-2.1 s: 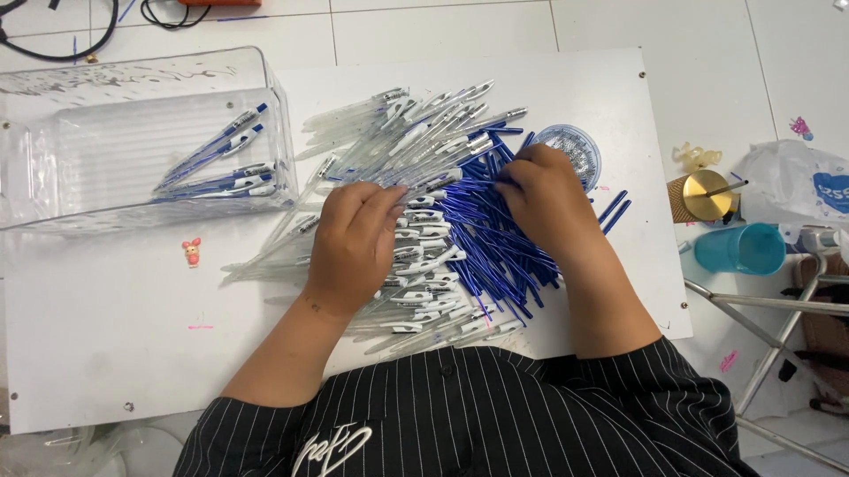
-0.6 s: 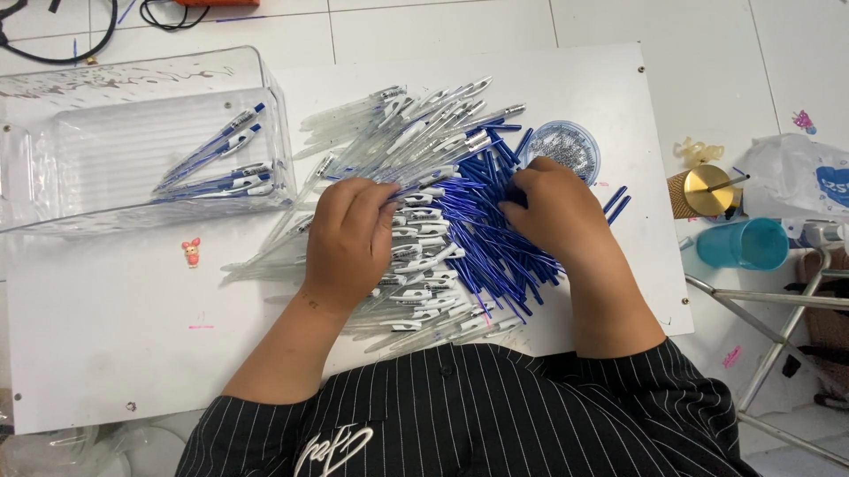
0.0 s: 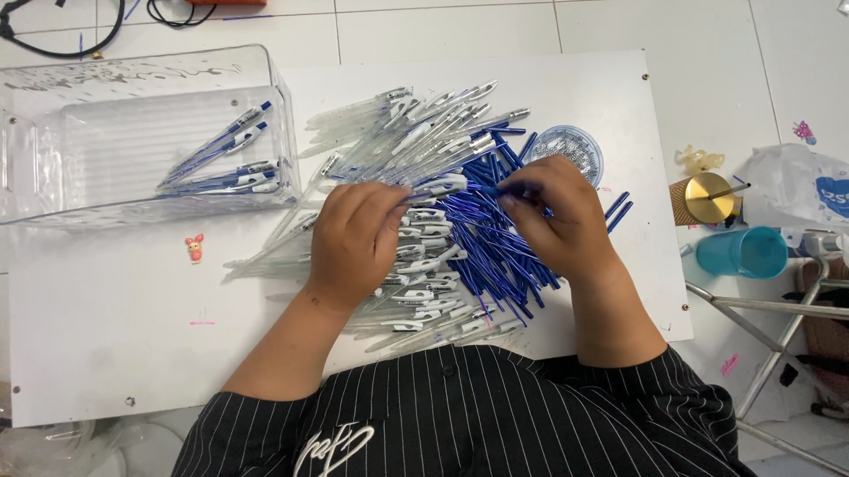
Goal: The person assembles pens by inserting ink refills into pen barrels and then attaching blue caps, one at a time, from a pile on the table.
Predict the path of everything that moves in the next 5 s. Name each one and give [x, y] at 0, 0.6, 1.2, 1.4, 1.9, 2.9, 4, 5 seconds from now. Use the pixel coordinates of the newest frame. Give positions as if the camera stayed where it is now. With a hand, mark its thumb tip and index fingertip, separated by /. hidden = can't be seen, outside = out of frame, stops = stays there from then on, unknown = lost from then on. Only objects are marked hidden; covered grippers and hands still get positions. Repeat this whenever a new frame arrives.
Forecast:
clear pen barrel with white clip: [415, 193] [430, 208] [425, 199] [429, 205] [439, 210] [222, 154] stops
left hand: [401, 204]/[410, 191] [406, 214]/[426, 205] [402, 211]/[418, 200] [405, 213]/[423, 205] [419, 224]/[430, 218] [225, 153]/[232, 181] [361, 167]/[362, 162] [381, 177]/[383, 174]
right hand: [504, 198]/[499, 186] [486, 203]/[489, 202] [508, 186]/[503, 180] [489, 201]/[485, 193] [491, 205]/[485, 193] [580, 132]/[578, 136] [559, 161]/[567, 152] [560, 148]/[563, 141]

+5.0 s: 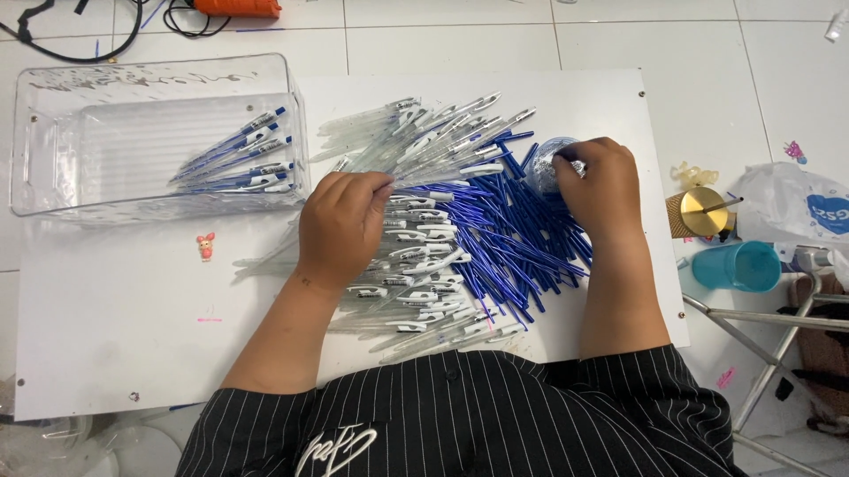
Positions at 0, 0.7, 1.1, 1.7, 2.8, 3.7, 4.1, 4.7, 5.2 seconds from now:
clear pen barrel with white clip: [440, 176] [434, 198] [431, 188] [437, 184] [444, 201] [429, 174] [441, 198] [435, 187] [425, 178]
thin blue ink refill: hidden hidden hidden hidden hidden [542, 174] [593, 184] hidden hidden
left hand: [387, 183]/[389, 181] [378, 183]/[381, 192] [372, 177]/[379, 188] [366, 176]/[381, 195] [417, 218]/[424, 205] [400, 199]/[405, 188] [412, 212]/[422, 199] [411, 208]/[419, 198] [404, 198]/[407, 188]
right hand: [559, 161]/[561, 154] [566, 162]/[572, 155] [556, 180]/[562, 162] [519, 181]/[517, 166] [510, 190]/[498, 161] [540, 192]/[528, 183] [569, 191]/[543, 192] [504, 212]/[509, 157] [515, 205]/[513, 189]

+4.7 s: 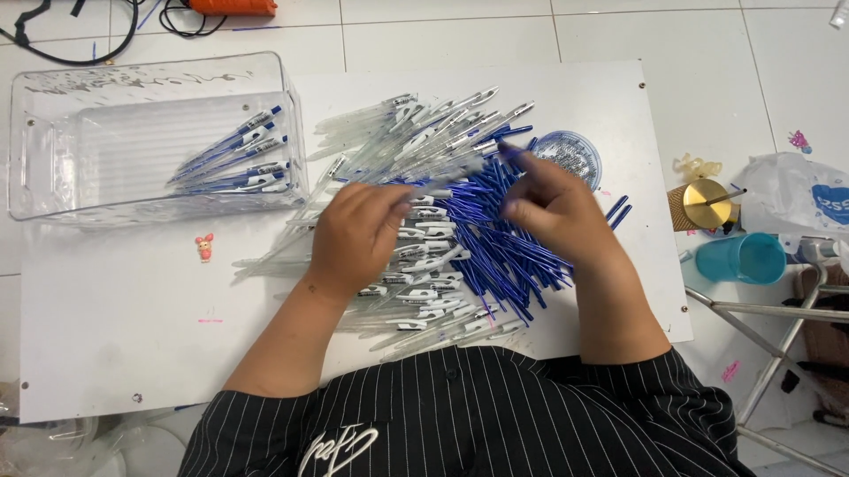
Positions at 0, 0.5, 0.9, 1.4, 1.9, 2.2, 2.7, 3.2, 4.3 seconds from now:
clear pen barrel with white clip: [431, 184] [421, 175] [431, 180] [437, 192] [446, 201] [446, 202] [370, 172] hidden [223, 146]
blue tubular pen cap: hidden [512, 188] [552, 161] [533, 170] [516, 186] [503, 191] hidden hidden hidden
left hand: [406, 206]/[414, 196] [399, 196]/[401, 185] [402, 199]/[407, 186] [408, 206]/[416, 190] [414, 216]/[424, 203] [413, 215]/[423, 201] [361, 185]/[374, 168] [191, 166]/[196, 147] [354, 190]/[359, 180]
right hand: [500, 209]/[505, 153] [512, 201]/[510, 185] [584, 154]/[580, 149] [566, 158]/[561, 153] [523, 184]/[524, 177] [511, 186]/[506, 183] [540, 177]/[508, 154] [566, 140]/[563, 140] [554, 173]/[552, 160]

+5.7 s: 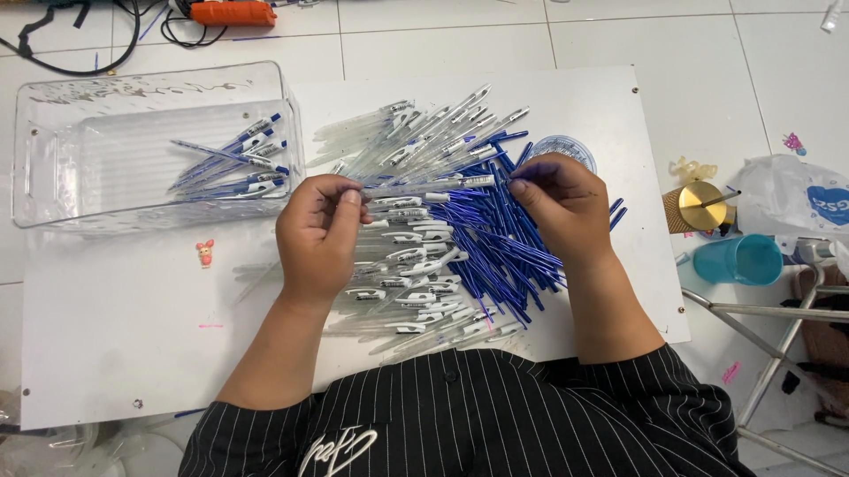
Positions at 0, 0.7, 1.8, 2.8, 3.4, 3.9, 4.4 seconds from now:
clear pen barrel with white clip: [427, 187] [469, 212] [402, 178] [441, 210] [423, 199] [424, 191] [428, 197]
left hand: [349, 194]/[360, 191] [418, 247]/[433, 216] [392, 204]/[394, 190] [413, 224]/[419, 212] [407, 217]/[410, 204] [401, 210]/[410, 193] [395, 209]/[406, 191]
right hand: [511, 181]/[516, 172] [516, 187]/[516, 169] [521, 183]/[527, 166] [577, 163]/[579, 168] [510, 220]/[512, 204] [508, 196]/[505, 183] [515, 191]/[510, 186]

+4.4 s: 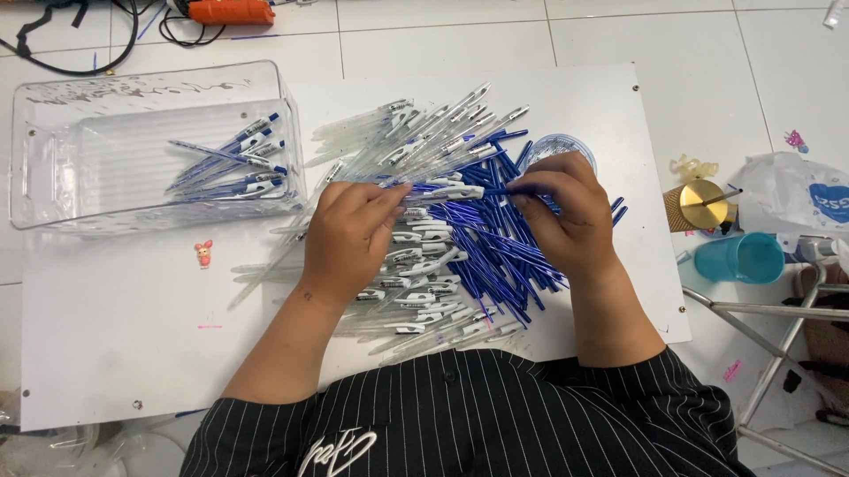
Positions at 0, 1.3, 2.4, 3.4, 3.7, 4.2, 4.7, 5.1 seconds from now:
clear pen barrel with white clip: [428, 195] [439, 197] [237, 177] hidden hidden hidden hidden hidden
left hand: [396, 207]/[406, 188] [403, 212]/[415, 197] [186, 205]/[216, 183] [364, 190]/[364, 176] [360, 192]/[362, 186] [393, 198]/[403, 190] [403, 210]/[417, 201] [398, 202]/[409, 186]
right hand: [515, 188]/[511, 183] [511, 186]/[503, 180] [579, 159]/[547, 142] [554, 179]/[559, 167] [558, 171]/[563, 159] [495, 193]/[492, 183] [475, 207]/[469, 189] [477, 207]/[467, 190]

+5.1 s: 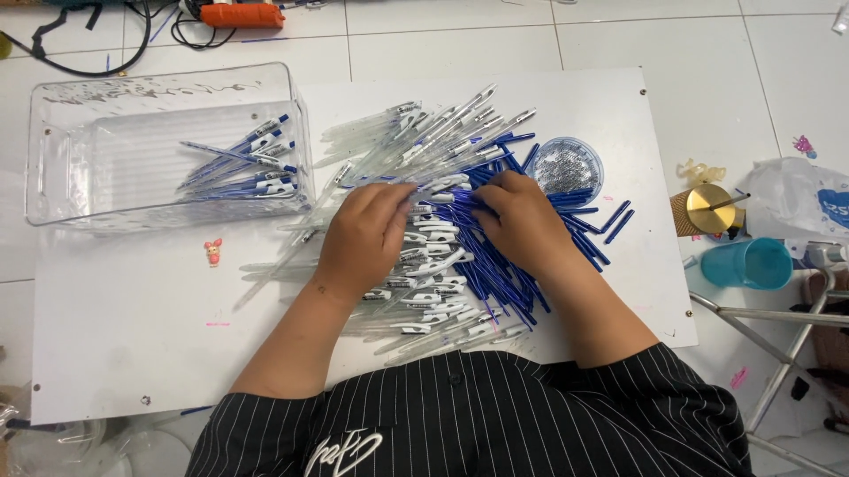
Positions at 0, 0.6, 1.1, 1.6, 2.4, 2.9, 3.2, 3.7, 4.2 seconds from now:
clear pen barrel with white clip: [418, 189] [408, 188] [417, 195] [417, 195] [415, 199] [418, 208] [418, 207] [426, 211] [428, 214]
blue tubular pen cap: hidden hidden hidden [503, 197] [492, 192] [485, 199] [478, 201] [480, 205] [482, 209]
left hand: [404, 203]/[415, 188] [399, 200]/[408, 185] [405, 204]/[417, 191] [407, 206]/[416, 191] [409, 208]/[419, 194] [415, 216]/[423, 205] [416, 215]/[422, 205] [421, 222]/[428, 210] [422, 222]/[427, 213]
right hand: [482, 208]/[472, 192] [573, 160]/[563, 158] [557, 162]/[548, 163] [506, 206]/[502, 190] [504, 193]/[499, 179] [498, 187]/[489, 196] [488, 194]/[482, 195] [486, 198]/[474, 201] [488, 198]/[482, 215]

